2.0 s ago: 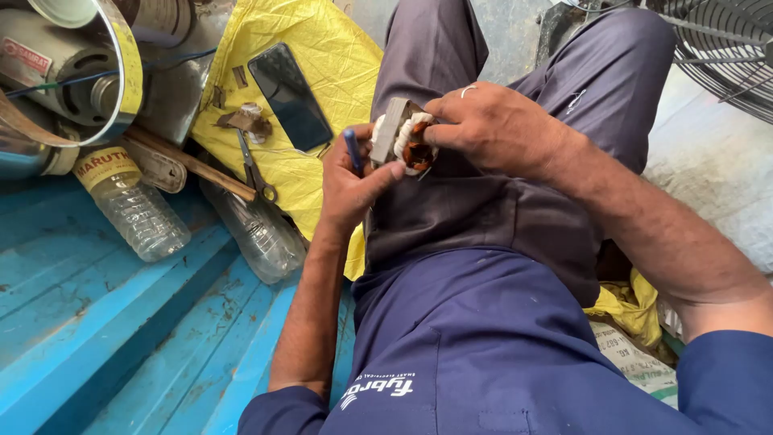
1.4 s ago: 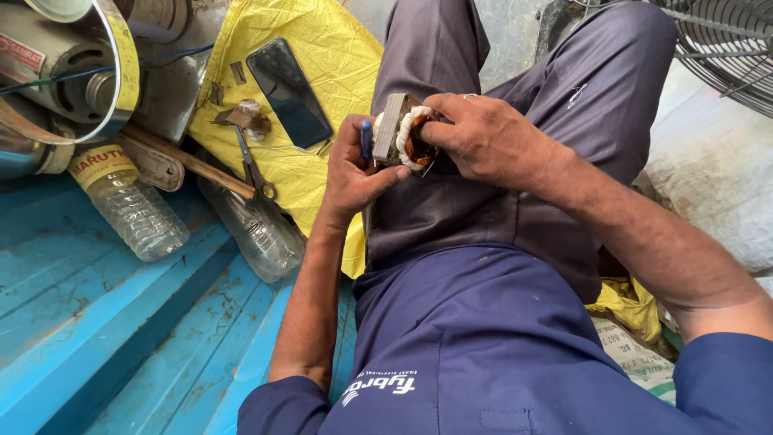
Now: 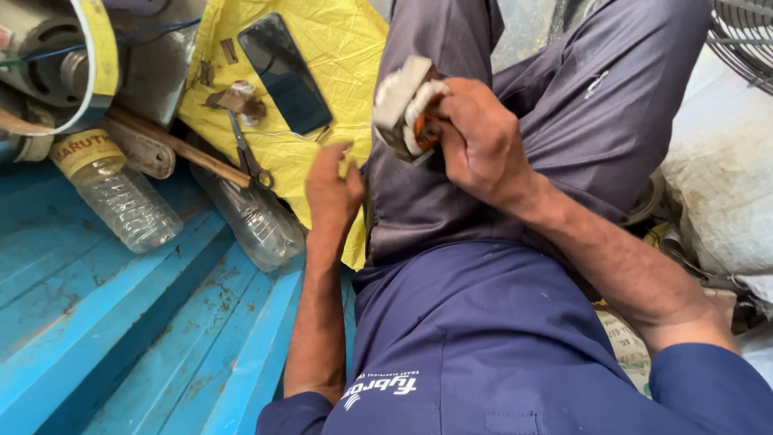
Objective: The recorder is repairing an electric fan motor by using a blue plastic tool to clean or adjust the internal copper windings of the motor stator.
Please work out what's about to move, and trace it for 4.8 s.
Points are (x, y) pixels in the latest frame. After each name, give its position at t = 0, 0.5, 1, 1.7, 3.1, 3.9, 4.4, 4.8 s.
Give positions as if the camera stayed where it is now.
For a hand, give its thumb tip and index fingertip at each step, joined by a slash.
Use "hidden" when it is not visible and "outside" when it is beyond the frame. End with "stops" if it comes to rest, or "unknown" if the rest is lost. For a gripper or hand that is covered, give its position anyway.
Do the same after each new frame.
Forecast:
left hand: (352, 159)/(348, 143) (399, 162)/(392, 111) (393, 169)/(397, 114) (391, 168)/(395, 122) (389, 144)/(394, 86) (399, 152)/(409, 112) (402, 163)/(401, 114) (402, 165)/(401, 126)
right hand: (437, 116)/(439, 107) (432, 126)/(424, 109) (439, 118)/(429, 114) (427, 125)/(425, 113) (418, 114)/(416, 108) (426, 116)/(427, 115) (425, 121)/(429, 116) (422, 120)/(426, 115)

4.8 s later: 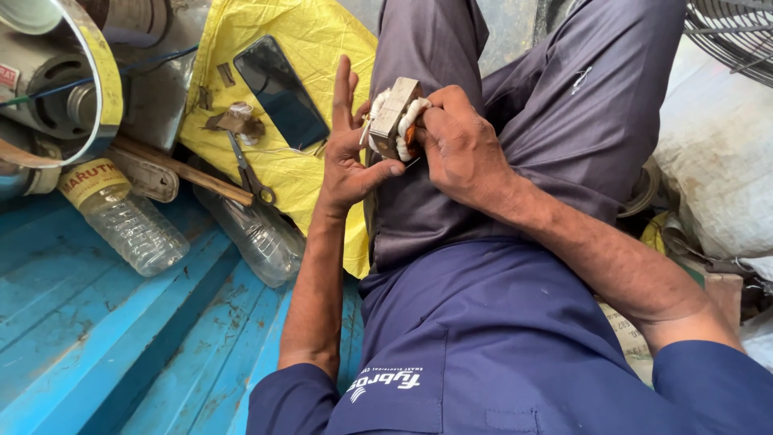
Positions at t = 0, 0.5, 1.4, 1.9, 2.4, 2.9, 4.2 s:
motor stator with copper windings: (395, 120) (394, 116) (371, 79) (360, 190) (405, 177) (415, 136) (429, 127)
clear plastic bottle with yellow label: (122, 215) (122, 215) (122, 215) (122, 215) (122, 215) (122, 215) (153, 176)
left hand: (403, 172)/(401, 135) (404, 168)/(398, 122) (404, 153)/(374, 69) (432, 304)/(355, 184) (429, 238)/(409, 179) (437, 174)/(403, 112) (197, 199)/(116, 185)
right hand: (421, 129)/(424, 124) (413, 131)/(421, 124) (401, 83)/(397, 79) (430, 193)/(407, 172) (454, 178)/(442, 164) (444, 149)/(444, 138) (452, 137)/(449, 132)

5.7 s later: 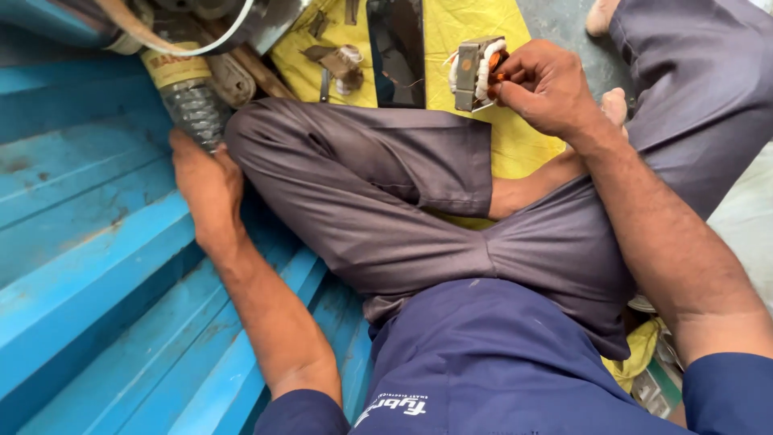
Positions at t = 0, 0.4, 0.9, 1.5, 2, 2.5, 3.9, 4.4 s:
motor stator with copper windings: (478, 75) (490, 66) (494, 59) (490, 57) (481, 59) (484, 73) (470, 83) (467, 80)
clear plastic bottle with yellow label: (190, 99) (208, 115) (231, 121) (173, 201) outside hidden hidden hidden
left hand: (225, 146)/(180, 126) (231, 123)/(178, 126) (223, 106)/(231, 100) (224, 209)/(152, 187) outside outside (459, 122)/(441, 53) (458, 119)/(426, 35)
right hand: (497, 89)/(502, 82) (511, 79)/(512, 72) (516, 72)/(518, 66) (510, 72)/(513, 68) (501, 72)/(504, 69) (502, 86)/(505, 80) (493, 102)/(493, 92) (491, 100)/(492, 90)

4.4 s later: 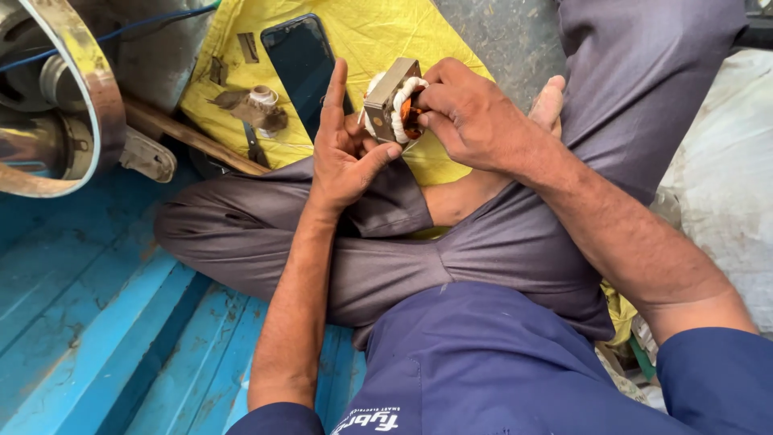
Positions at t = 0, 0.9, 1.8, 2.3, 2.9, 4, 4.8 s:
left hand: (398, 148)/(335, 65) (408, 160)/(361, 74) (405, 163)/(361, 71) (409, 163)/(365, 78) (411, 160)/(380, 73) (409, 149)/(360, 64) (400, 156)/(336, 60)
right hand: (426, 119)/(424, 109) (443, 112)/(454, 95) (433, 135)/(431, 108) (420, 129)/(427, 112) (431, 121)/(427, 114) (432, 118)/(434, 106) (433, 110)/(437, 101)

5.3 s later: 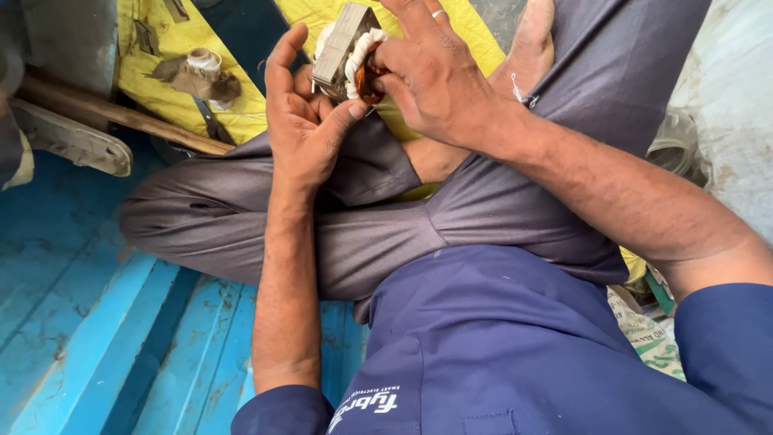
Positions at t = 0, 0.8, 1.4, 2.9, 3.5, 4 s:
motor stator with copper windings: (350, 57) (352, 54) (351, 44) (360, 61) stops
left hand: (363, 103)/(298, 27) (366, 96)/(293, 14) (363, 94)/(295, 9) (378, 128)/(308, 23) (382, 136)/(314, 33) (386, 134)/(323, 33)
right hand: (387, 83)/(387, 67) (388, 51)/(393, 48) (386, 47)/(388, 44) (402, 105)/(385, 84) (394, 101)/(393, 84) (398, 102)/(398, 85)

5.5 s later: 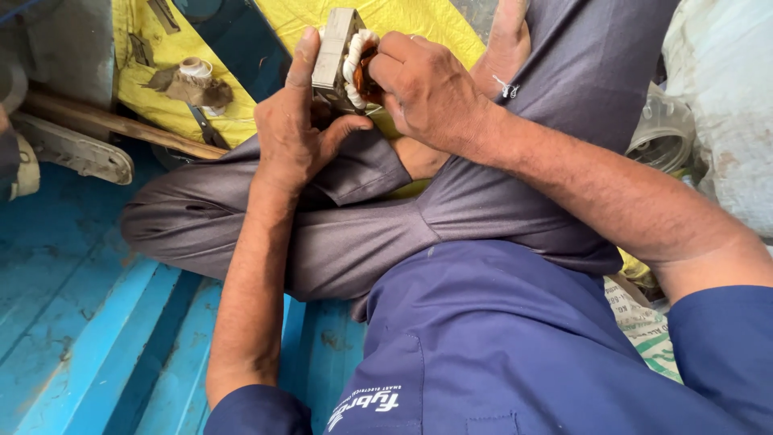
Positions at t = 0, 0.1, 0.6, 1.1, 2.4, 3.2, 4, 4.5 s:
motor stator with copper windings: (344, 63) (344, 62) (346, 64) (342, 60) (339, 67) (327, 58) stops
left hand: (375, 128)/(304, 31) (372, 123)/(285, 39) (374, 128)/(298, 28) (373, 121)/(292, 40) (370, 130)/(289, 41) (344, 112)/(273, 33) stops
right hand: (386, 90)/(380, 79) (384, 89)/(377, 75) (385, 88)/(378, 71) (384, 89)/(381, 71) (376, 103)/(373, 86) (368, 92)/(363, 77) (376, 73)/(363, 57) (377, 66)/(364, 46)

